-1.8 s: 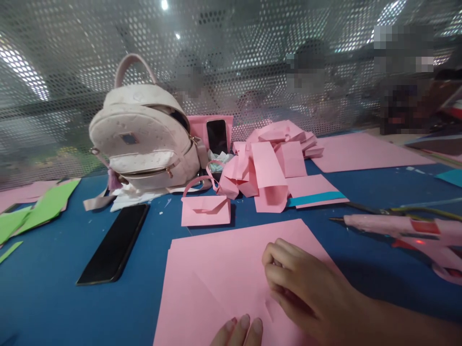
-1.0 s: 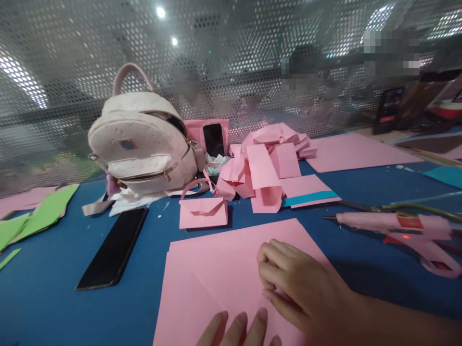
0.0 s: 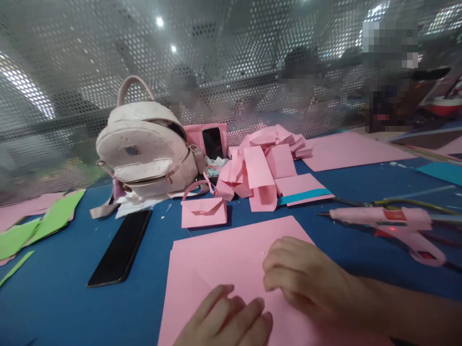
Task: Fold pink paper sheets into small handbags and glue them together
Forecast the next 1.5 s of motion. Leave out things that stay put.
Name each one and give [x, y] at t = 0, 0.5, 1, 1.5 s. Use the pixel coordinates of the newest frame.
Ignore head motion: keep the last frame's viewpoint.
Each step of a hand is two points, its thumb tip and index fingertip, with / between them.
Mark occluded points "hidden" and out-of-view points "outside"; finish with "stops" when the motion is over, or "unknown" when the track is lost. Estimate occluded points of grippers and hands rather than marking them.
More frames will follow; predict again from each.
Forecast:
small pink paper strip: [267, 296] [264, 306] [263, 308] [265, 299]
left hand: [263, 341]/[268, 315] [246, 345]/[255, 337] outside/[257, 331] [247, 333]/[261, 310]
right hand: [278, 281]/[268, 293] [278, 313]/[262, 310] [268, 303]/[280, 313] [275, 288]/[262, 295]

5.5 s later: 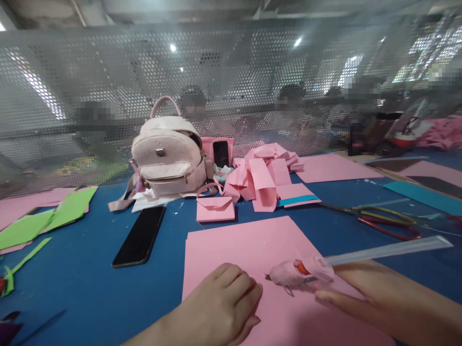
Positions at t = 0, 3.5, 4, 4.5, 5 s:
pink hot glue gun: [307, 273] [368, 223] stops
small pink paper strip: [267, 288] [267, 288] [267, 288] [274, 270] [272, 269]
left hand: [261, 319]/[267, 291] [238, 291]/[252, 282] [257, 299]/[268, 293] unknown

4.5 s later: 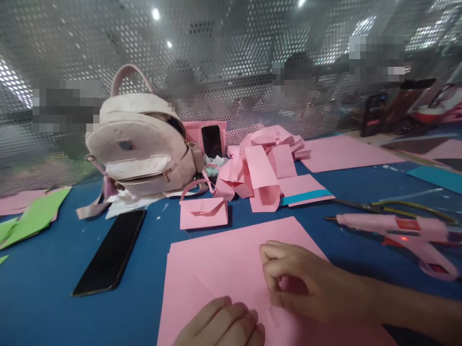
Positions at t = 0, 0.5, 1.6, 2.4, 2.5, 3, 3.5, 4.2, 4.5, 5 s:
small pink paper strip: [279, 309] [276, 307] [278, 295] [280, 298] [283, 300] [273, 312] [279, 319] [275, 316] stops
right hand: [269, 299]/[287, 302] [268, 291]/[291, 296] [275, 280]/[292, 285] [278, 266]/[296, 281] [288, 263]/[296, 281] [291, 322]/[281, 329] [313, 338]/[304, 340] [302, 319]/[305, 335] [296, 327]/[298, 340] [273, 322]/[269, 294]

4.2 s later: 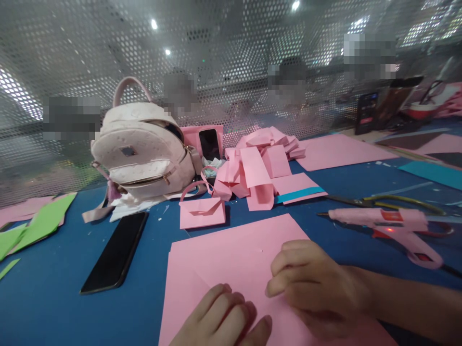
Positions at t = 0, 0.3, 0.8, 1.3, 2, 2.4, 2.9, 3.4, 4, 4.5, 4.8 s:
small pink paper strip: [266, 302] [264, 302] [265, 304] [264, 309] [257, 304] [256, 303] [254, 296] [253, 297] [255, 305] [247, 281] [254, 288]
left hand: [250, 325]/[268, 317] [252, 325]/[269, 318] [254, 326]/[245, 290] [230, 310]/[232, 318] [227, 306]/[236, 316] [228, 307]/[236, 318] [244, 319]/[240, 287] [236, 303]/[247, 322] [243, 309]/[250, 330] [236, 284]/[240, 282] [242, 307]/[241, 278]
right hand: [290, 304]/[292, 318] [286, 311]/[287, 322] [265, 309]/[264, 285] [268, 308]/[277, 302] [261, 303]/[262, 301] [261, 297]/[263, 302] [257, 291]/[262, 293] [261, 292]/[267, 302] [262, 295]/[264, 301] [257, 269]/[256, 275] [258, 263]/[253, 277]

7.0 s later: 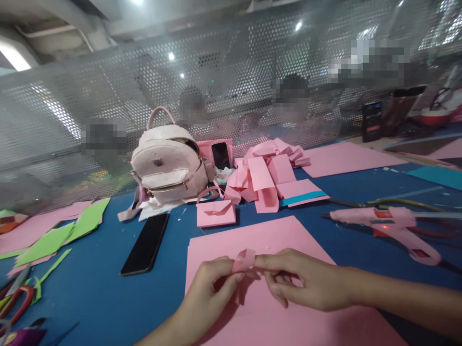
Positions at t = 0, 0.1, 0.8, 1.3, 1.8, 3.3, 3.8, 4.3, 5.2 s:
pink hot glue gun: [384, 221] [384, 221] [384, 221] [384, 221] [384, 221] [384, 221] [384, 221] [376, 222] [278, 245]
small pink paper strip: [245, 260] [245, 260] [252, 278] [257, 287] [256, 278] [259, 271] [255, 267] [255, 268] [245, 269]
left hand: [246, 271]/[257, 281] [245, 270]/[253, 285] [248, 288]/[238, 315] [255, 289]/[256, 301] [247, 274]/[245, 306] [235, 286]/[247, 284] [236, 282]/[247, 283] [236, 277]/[244, 280] [231, 268]/[241, 268]
right hand: [276, 288]/[237, 260] [279, 290]/[237, 263] [260, 271]/[252, 260] [265, 282]/[265, 288] [264, 273]/[266, 280] [316, 297]/[330, 311] unknown

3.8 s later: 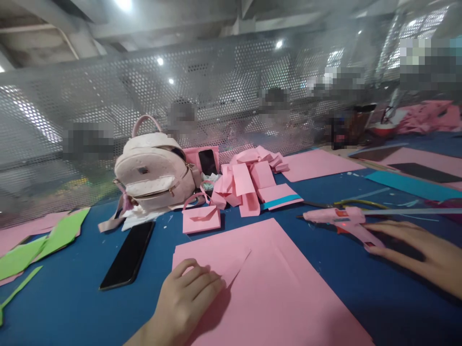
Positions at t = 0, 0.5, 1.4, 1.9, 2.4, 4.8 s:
pink hot glue gun: [345, 219] [337, 220] [254, 243] [252, 245] [242, 245] hidden
small pink paper strip: [235, 267] [235, 268] [227, 270] [228, 273] [232, 273] [237, 255]
left hand: [217, 282]/[228, 282] [217, 278]/[225, 280] [214, 270]/[223, 270] [218, 276]/[225, 272] [223, 286]/[230, 278] [222, 290]/[230, 277]

